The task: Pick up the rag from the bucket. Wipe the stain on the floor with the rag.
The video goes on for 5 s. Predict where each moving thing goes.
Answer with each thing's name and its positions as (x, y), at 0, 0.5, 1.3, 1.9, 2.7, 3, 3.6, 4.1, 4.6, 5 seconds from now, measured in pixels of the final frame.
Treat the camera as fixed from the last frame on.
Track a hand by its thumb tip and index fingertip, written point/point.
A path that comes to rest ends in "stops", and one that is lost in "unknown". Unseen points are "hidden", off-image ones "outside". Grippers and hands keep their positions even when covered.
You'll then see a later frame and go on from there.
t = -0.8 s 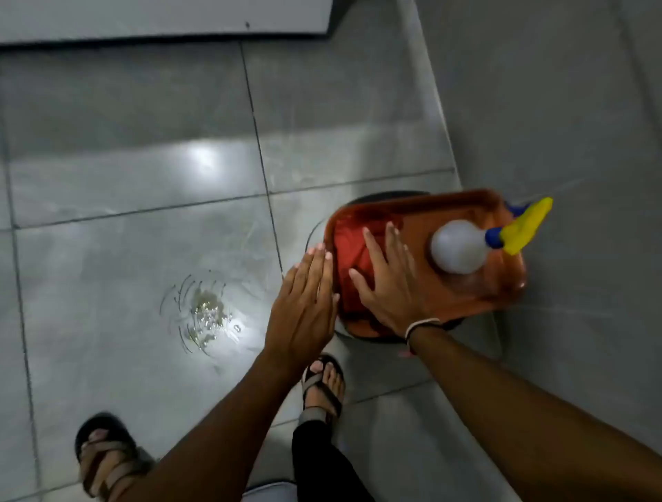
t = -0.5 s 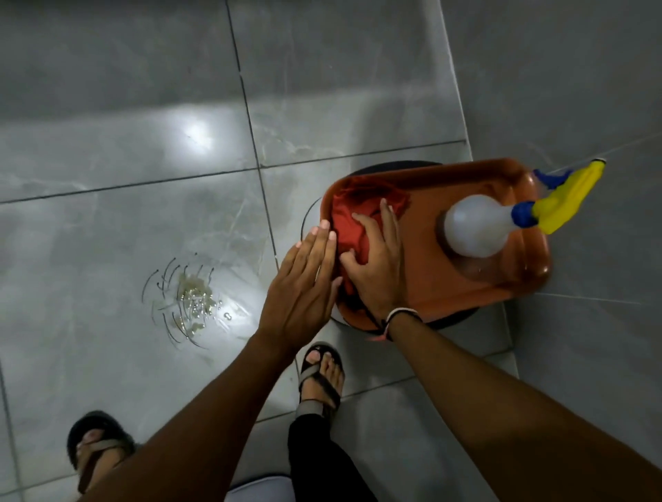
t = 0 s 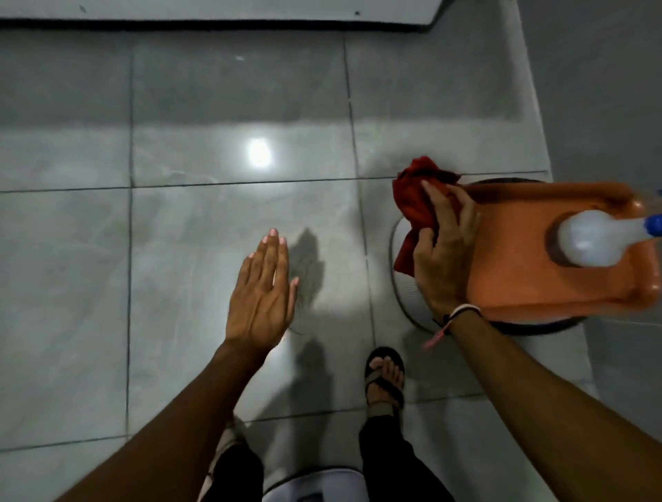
red rag: (422, 207) (345, 254) (284, 358) (275, 312) (293, 351) (315, 238) (312, 276) (271, 348) (277, 369) (307, 243)
left hand: (291, 277)/(276, 240) (220, 305)/(209, 282) (214, 305)/(206, 281) stops
right hand: (429, 232)/(427, 186) (333, 258)/(341, 237) (286, 370)/(266, 364) (273, 331)/(261, 311) (296, 370)/(279, 355) (302, 244)/(305, 225) (306, 287)/(302, 269) (271, 361)/(256, 352) (274, 386)/(259, 373) (287, 250)/(292, 231)

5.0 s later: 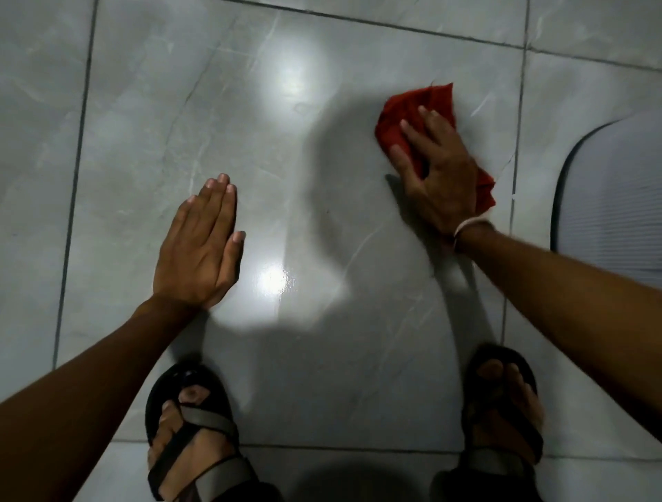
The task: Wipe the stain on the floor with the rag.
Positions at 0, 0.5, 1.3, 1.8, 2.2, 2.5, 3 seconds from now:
red rag: (429, 145) (352, 138) (448, 113) (391, 241) (374, 149) (370, 161) (486, 311)
left hand: (232, 230)/(223, 185) (233, 232)/(223, 186) (234, 232)/(223, 187) (235, 233)/(225, 188) (232, 231)/(224, 185) (234, 232)/(225, 187) (313, 251)/(285, 165)
right hand: (389, 152)/(399, 120) (326, 155)/(323, 124) (417, 118)/(430, 80) (386, 267)/(366, 239) (344, 162)/(350, 119) (362, 188)/(342, 159) (507, 271)/(459, 259)

